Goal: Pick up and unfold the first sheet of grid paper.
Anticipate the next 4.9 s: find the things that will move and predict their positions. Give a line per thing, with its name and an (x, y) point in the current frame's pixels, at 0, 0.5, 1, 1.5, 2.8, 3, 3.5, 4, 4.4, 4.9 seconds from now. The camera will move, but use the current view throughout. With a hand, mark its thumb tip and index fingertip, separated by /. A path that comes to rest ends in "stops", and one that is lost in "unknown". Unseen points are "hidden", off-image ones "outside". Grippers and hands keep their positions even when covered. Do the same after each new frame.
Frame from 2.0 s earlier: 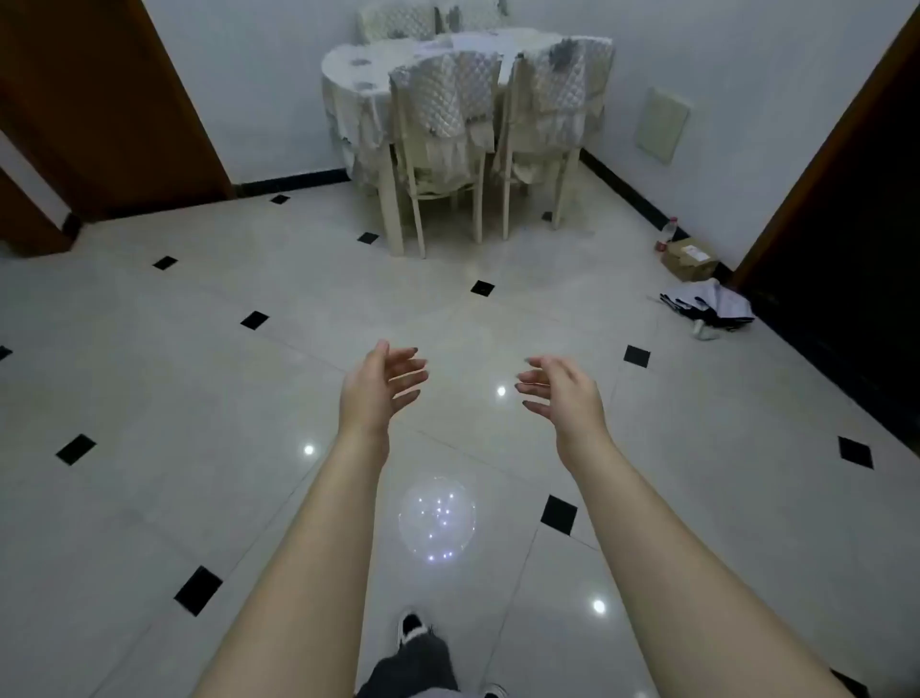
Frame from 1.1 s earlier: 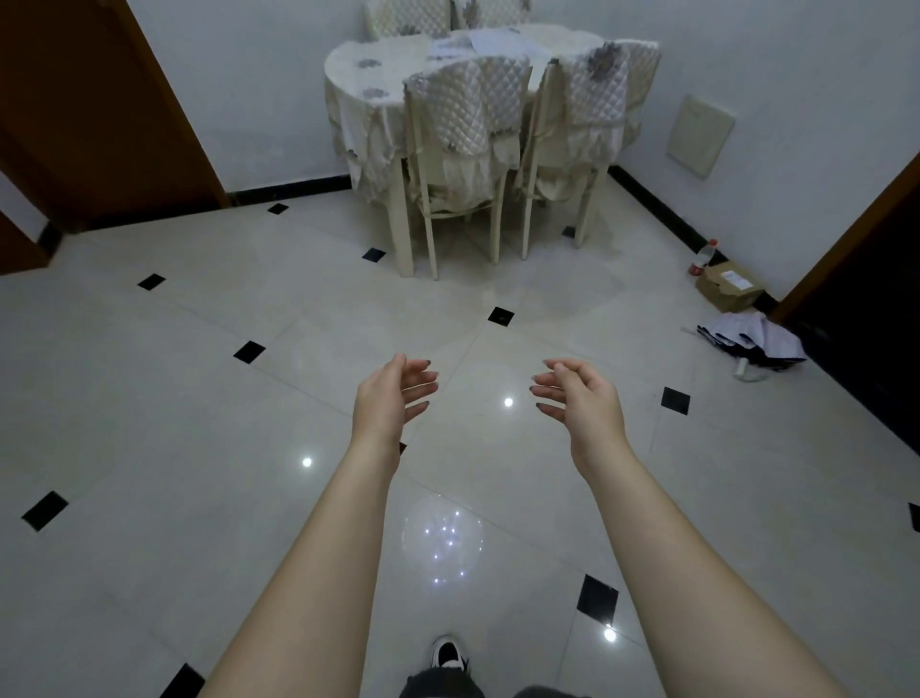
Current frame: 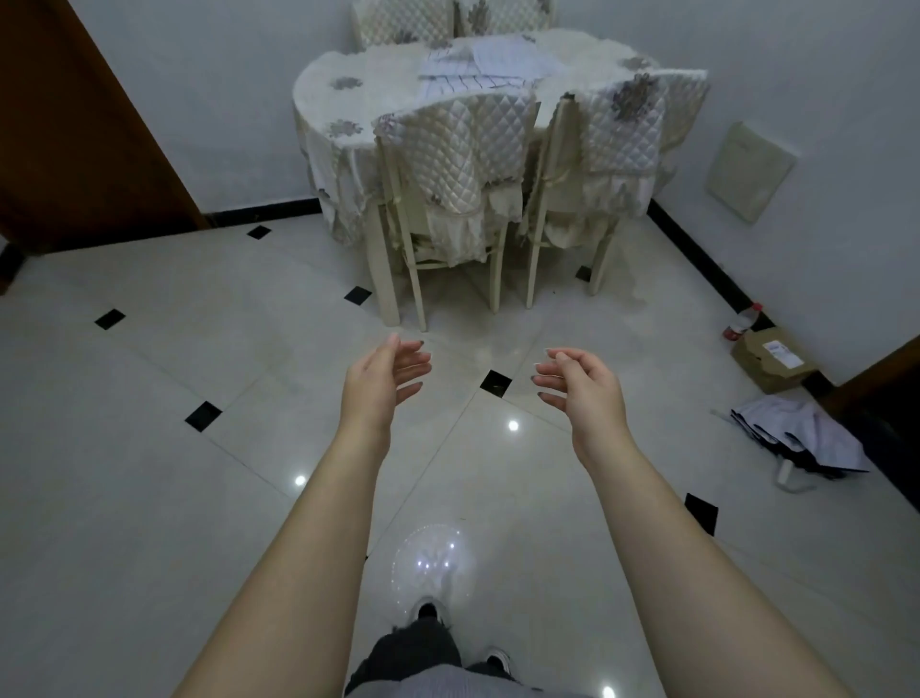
white grid paper sheet: (467, 88) (467, 88) (467, 88) (467, 88) (467, 88) (467, 88) (467, 88) (485, 90) (487, 81) (483, 63)
left hand: (392, 339)/(422, 348) (393, 254)/(414, 262) (387, 160)/(403, 168) (401, 89)/(415, 98) (426, 35)/(437, 42) (431, 39)/(441, 43) (479, 80)/(471, 73) (501, 90)/(499, 94) (483, 78)/(484, 82) (453, 51)/(452, 56)
right hand: (561, 358)/(546, 354) (517, 257)/(506, 256) (494, 163)/(484, 162) (490, 102)/(483, 104) (492, 37)/(487, 40) (493, 40)/(488, 42) (511, 93)/(511, 81) (509, 89)/(508, 94) (511, 80)/(508, 79) (516, 51)/(511, 45)

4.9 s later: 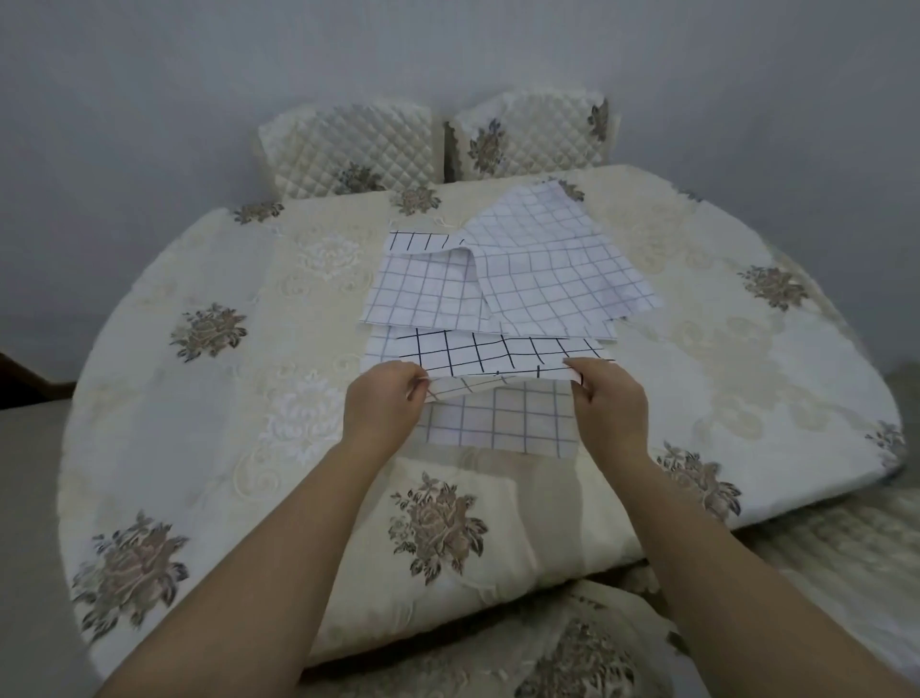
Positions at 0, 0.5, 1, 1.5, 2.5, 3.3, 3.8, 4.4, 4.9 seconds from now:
white grid paper sheet: (496, 360) (465, 336) (357, 304) (314, 306) (332, 392) (350, 445) (362, 444) (367, 452) (370, 460)
left hand: (423, 374)/(422, 375) (328, 308)/(332, 314) (137, 262)/(138, 273) outside (68, 216)/(55, 216) (156, 398)/(176, 407) (242, 518)/(240, 511) (238, 511)/(238, 515) (264, 524)/(252, 524)
right hand: (581, 384)/(568, 360) (591, 316)/(585, 319) (515, 226)/(508, 237) (487, 161)/(485, 174) (436, 184)/(442, 194) (467, 346)/(465, 349) (478, 436)/(476, 426) (498, 434)/(502, 440) (493, 455)/(503, 462)

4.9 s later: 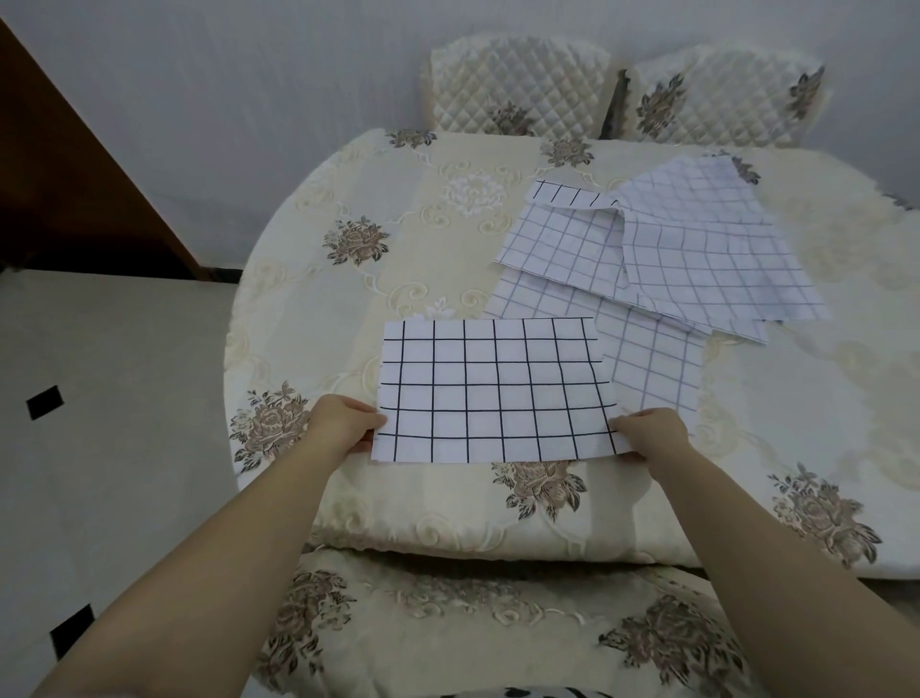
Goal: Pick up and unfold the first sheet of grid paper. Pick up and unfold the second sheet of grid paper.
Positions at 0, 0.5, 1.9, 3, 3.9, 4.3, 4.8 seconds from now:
white grid paper sheet: (496, 391) (496, 412) stops
left hand: (386, 423)/(377, 419) (381, 443)/(373, 441) (898, 546)/(908, 569) outside outside outside outside
right hand: (608, 423)/(617, 432) (609, 458)/(622, 464) outside outside outside outside outside

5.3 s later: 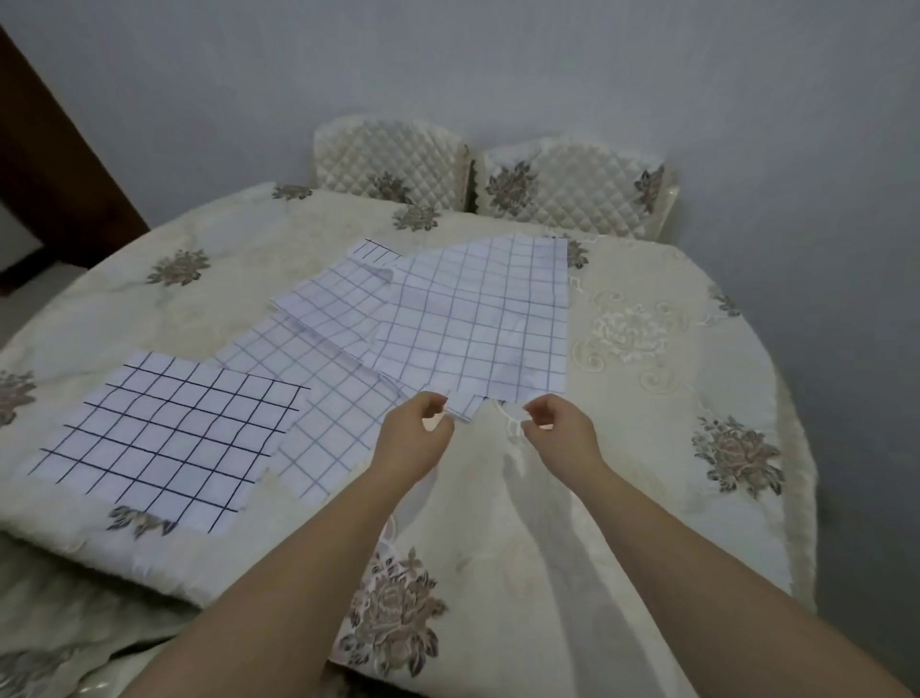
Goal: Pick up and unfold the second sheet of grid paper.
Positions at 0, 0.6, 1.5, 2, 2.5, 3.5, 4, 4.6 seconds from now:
white grid paper sheet: (477, 317) (477, 317) (475, 326) (506, 337) (512, 377) (501, 523) (498, 542) (500, 525)
left hand: (447, 413)/(446, 397) (480, 386)/(480, 357) (492, 409)/(487, 382) (409, 406)/(409, 422) (384, 435)/(391, 434) (341, 484)/(341, 497) (369, 468)/(364, 478) (397, 438)/(393, 440)
right hand: (525, 422)/(525, 409) (506, 398)/(512, 378) (523, 398)/(518, 402) (566, 409)/(560, 407) (640, 466)/(627, 460) (667, 540)/(656, 546) (640, 527)/(642, 550) (620, 486)/(615, 492)

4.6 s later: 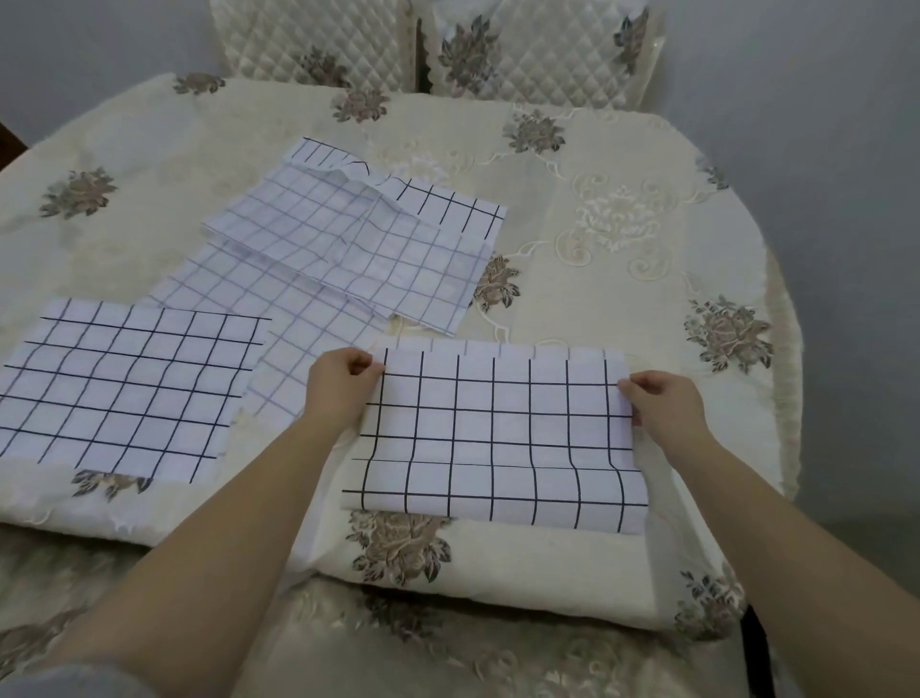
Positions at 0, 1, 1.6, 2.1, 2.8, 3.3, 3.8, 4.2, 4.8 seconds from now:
white grid paper sheet: (499, 435) (498, 436) (510, 392) (527, 296) (513, 404) (509, 434) stops
left hand: (380, 362)/(376, 364) (369, 344)/(367, 337) (394, 318)/(388, 321) (365, 257)/(378, 263) (362, 425)/(382, 437) (357, 464)/(375, 474) (372, 420)/(380, 431) (472, 397)/(485, 359) (476, 385)/(451, 342)
right hand: (619, 381)/(615, 387) (604, 365)/(616, 372) (627, 326)/(635, 339) (737, 242)/(685, 282) (651, 467)/(667, 454) (636, 518)/(653, 511) (648, 455)/(650, 455) (521, 395)/(524, 365) (542, 393)/(571, 357)

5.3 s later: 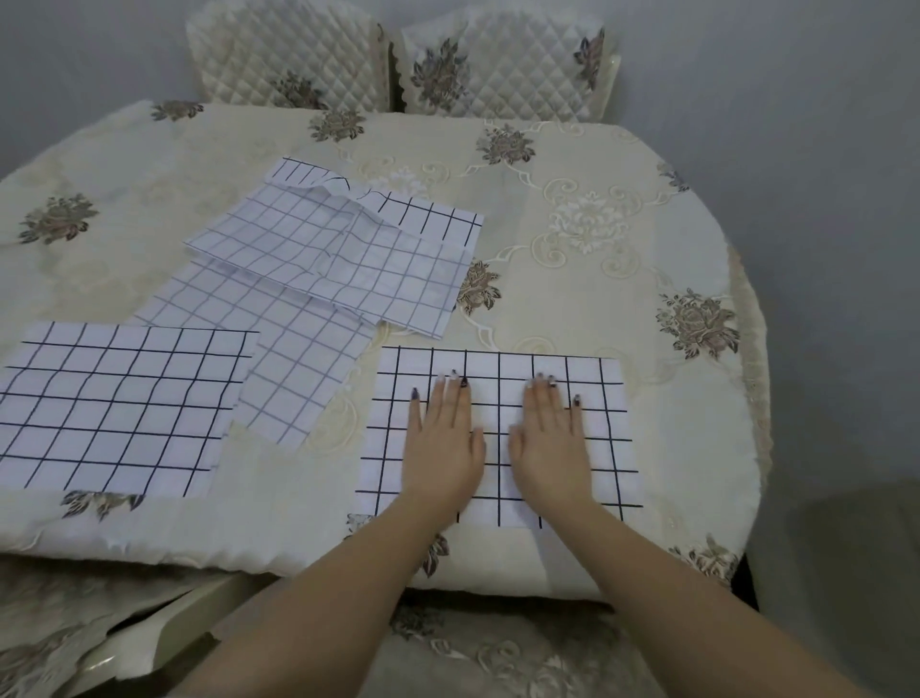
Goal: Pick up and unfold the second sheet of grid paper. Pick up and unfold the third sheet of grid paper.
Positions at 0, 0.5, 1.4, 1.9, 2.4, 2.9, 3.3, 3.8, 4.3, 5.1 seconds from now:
left hand: (477, 423)/(461, 380) (467, 454)/(438, 405) (438, 407)/(463, 417) (805, 543)/(837, 590) outside outside outside (832, 332)/(854, 344) (710, 216)/(724, 219) (567, 240)/(565, 229)
right hand: (518, 423)/(533, 386) (510, 459)/(546, 413) (652, 437)/(626, 433) outside outside outside outside outside (808, 208)/(799, 213) (577, 167)/(572, 175)

